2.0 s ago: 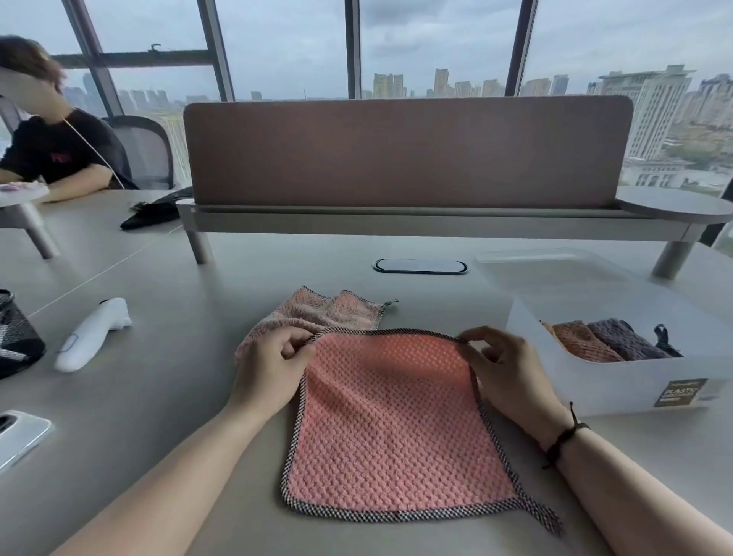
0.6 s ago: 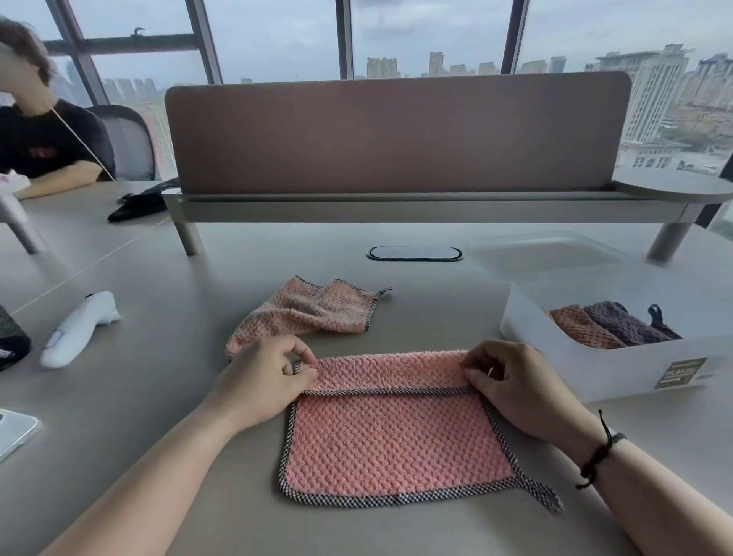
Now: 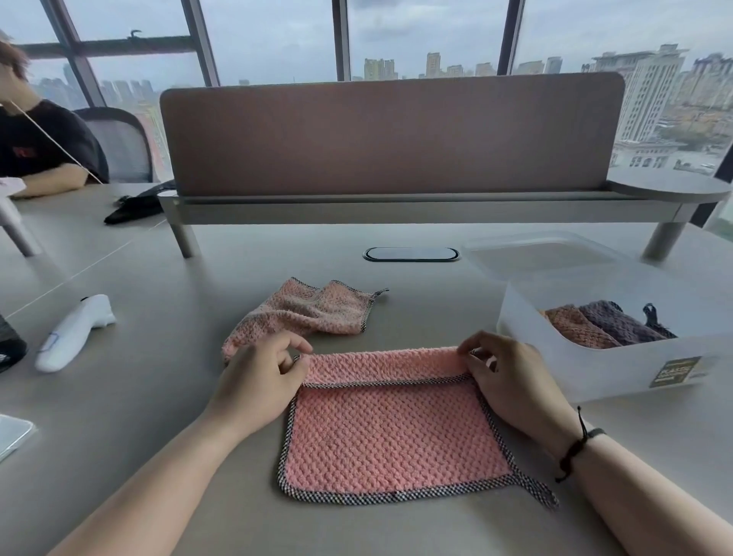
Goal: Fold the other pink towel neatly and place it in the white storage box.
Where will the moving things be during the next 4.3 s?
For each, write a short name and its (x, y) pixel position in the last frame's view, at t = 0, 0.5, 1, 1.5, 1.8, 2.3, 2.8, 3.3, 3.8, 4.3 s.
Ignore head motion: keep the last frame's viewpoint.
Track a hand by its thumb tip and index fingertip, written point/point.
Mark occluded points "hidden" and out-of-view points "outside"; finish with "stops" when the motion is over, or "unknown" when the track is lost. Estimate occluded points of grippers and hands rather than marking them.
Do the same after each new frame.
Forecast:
bright pink towel with checkered trim: (389, 421) (390, 420) (389, 410) (389, 392) (394, 384) (394, 385) (388, 382) (396, 414) (415, 410) (429, 396)
left hand: (306, 358)/(308, 355) (335, 362)/(319, 367) (401, 517)/(392, 457) (363, 405)/(368, 399) (343, 383)/(341, 378) (341, 393)/(336, 375) (345, 390)/(340, 370) (386, 439)/(392, 414) (420, 473)/(409, 371) (434, 459)/(423, 357)
right hand: (467, 358)/(455, 354) (456, 353)/(453, 346) (400, 471)/(416, 463) (428, 448)/(417, 406) (468, 382)/(462, 364) (466, 373)/(477, 380) (433, 374)/(458, 361) (416, 405)/(439, 341) (424, 412)/(422, 346) (441, 473)/(423, 373)

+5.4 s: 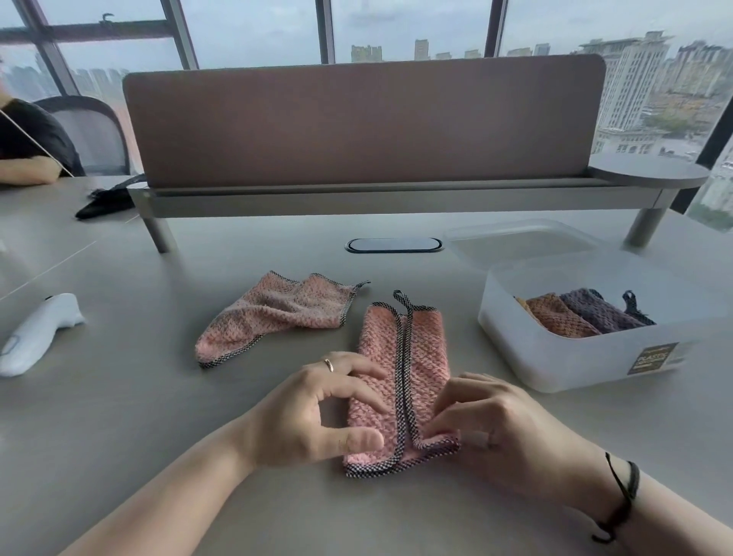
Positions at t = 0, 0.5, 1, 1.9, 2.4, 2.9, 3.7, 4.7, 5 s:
bright pink towel with checkered trim: (402, 384) (405, 372) (405, 372) (404, 370) (405, 367) (405, 365) (405, 353) (400, 385) (400, 386)
left hand: (388, 441)/(393, 412) (393, 432)/(388, 415) (379, 392)/(387, 370) (394, 405)/(386, 368) (369, 389)/(383, 388) (395, 422)/(397, 392) (361, 380)/(380, 364) (379, 377)/(366, 366) (379, 378)/(370, 368)
right hand: (444, 440)/(420, 436) (440, 406)/(452, 422) (430, 396)/(428, 377) (430, 384)/(447, 370) (438, 387)/(434, 383) (422, 399)/(422, 386) (429, 390)/(421, 365) (430, 388)/(440, 368) (433, 397)/(431, 383)

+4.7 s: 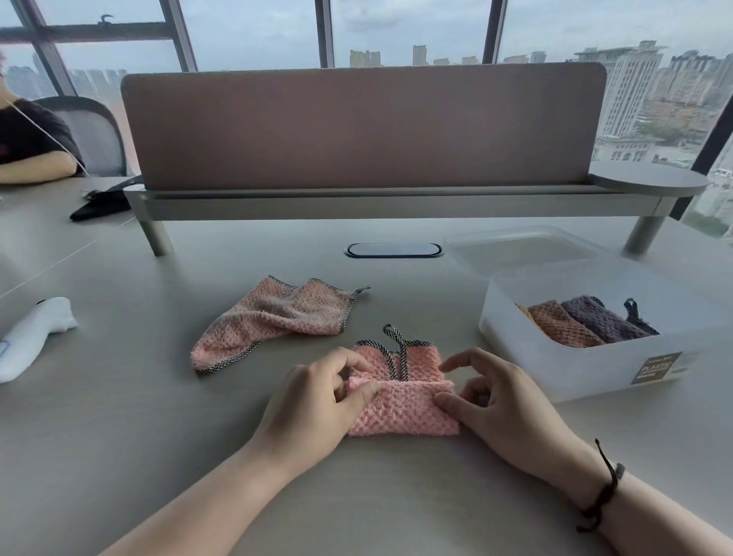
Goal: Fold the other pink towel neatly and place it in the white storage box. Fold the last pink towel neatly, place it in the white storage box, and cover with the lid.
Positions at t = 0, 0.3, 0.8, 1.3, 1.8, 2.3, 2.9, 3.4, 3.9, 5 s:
bright pink towel with checkered trim: (401, 394) (402, 395) (403, 391) (398, 394) (394, 401) (400, 417) (494, 319) (546, 316) (532, 329) (539, 317)
faded pink towel with checkered trim: (274, 314) (274, 314) (274, 314) (274, 314) (274, 314) (274, 314) (274, 314) (274, 314) (274, 314) (299, 345)
left hand: (380, 386)/(366, 375) (380, 388)/(371, 377) (388, 427)/(401, 386) (372, 380)/(368, 360) (383, 375)/(352, 365) (388, 405)/(349, 384) (463, 260)/(448, 254) (528, 273)/(548, 294) (516, 310)/(512, 312) (309, 368)/(302, 362)
right hand: (432, 398)/(442, 377) (435, 407)/(433, 392) (422, 451)/(416, 382) (427, 409)/(432, 371) (426, 395)/(433, 390) (434, 415)/(451, 415) (532, 360)/(542, 348) (575, 339)/(563, 329) (565, 340)/(553, 340) (356, 406)/(360, 346)

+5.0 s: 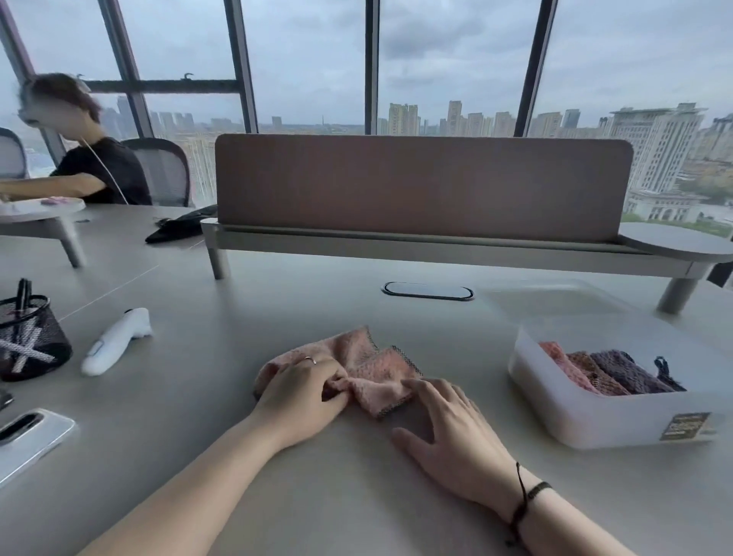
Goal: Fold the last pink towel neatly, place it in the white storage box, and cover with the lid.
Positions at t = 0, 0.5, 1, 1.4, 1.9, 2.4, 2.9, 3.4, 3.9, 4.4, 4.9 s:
faded pink towel with checkered trim: (344, 369) (367, 379) (413, 364) (424, 333) (374, 443) (381, 429) (379, 439) (377, 440) (375, 440) (376, 434) (398, 426)
left hand: (351, 391)/(343, 385) (421, 410)/(402, 394) (353, 314)/(365, 308) (317, 251)/(317, 247) (331, 364)/(326, 361) (314, 364)/(315, 357) (317, 376)/(313, 367) (316, 371)/(315, 362) (306, 368)/(308, 360) (391, 449)/(388, 379) (386, 450)/(383, 375)
right hand: (392, 429)/(398, 375) (426, 411)/(463, 426) (465, 348)/(487, 359) (591, 285)/(594, 290) (455, 362)/(454, 365) (459, 364)/(459, 362) (455, 403)/(462, 400) (453, 407)/(458, 399) (445, 412)/(453, 409) (382, 427)/(392, 379) (416, 421)/(418, 376)

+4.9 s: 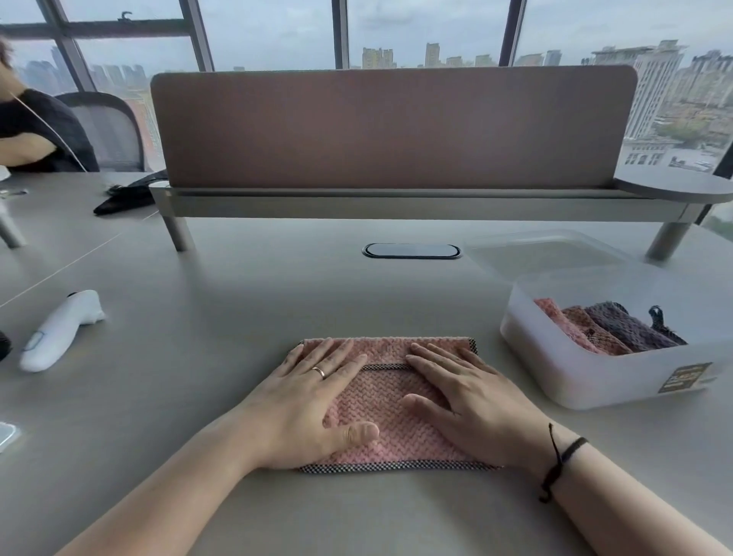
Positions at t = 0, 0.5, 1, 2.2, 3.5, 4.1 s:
faded pink towel with checkered trim: (386, 401) (390, 401) (397, 391) (395, 377) (393, 393) (393, 395)
left hand: (375, 430)/(368, 347) (381, 447)/(381, 390) (391, 443)/(386, 432) (348, 393)/(342, 380) (382, 408)/(365, 341) (392, 455)/(399, 371)
right hand: (406, 395)/(405, 345) (416, 477)/(432, 443) (399, 481)/(418, 440) (466, 373)/(470, 373) (420, 431)/(399, 374) (459, 450)/(407, 432)

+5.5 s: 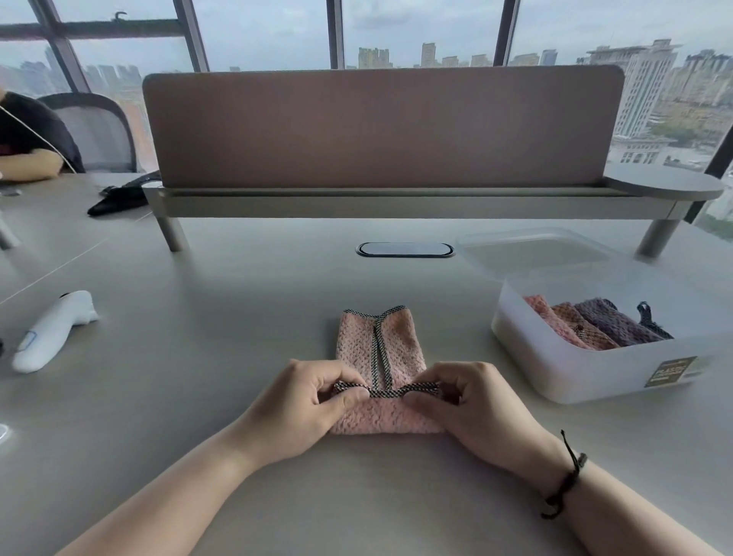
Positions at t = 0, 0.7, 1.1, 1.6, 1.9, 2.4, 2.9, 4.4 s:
faded pink towel with checkered trim: (383, 376) (382, 373) (383, 372) (384, 371) (382, 366) (383, 360) (384, 379) (384, 369)
left hand: (365, 393)/(367, 396) (369, 398)/(357, 371) (379, 417)/(372, 405) (355, 424)/(368, 398) (355, 423)/(370, 385) (356, 383)/(356, 373) (354, 378)/(347, 375) (361, 385)/(363, 362)
right hand: (404, 396)/(412, 397) (397, 389)/(411, 360) (414, 403)/(404, 403) (403, 440)/(401, 387) (412, 394)/(416, 394) (421, 396)/(420, 379) (412, 383)/(426, 372) (407, 405)/(408, 372)

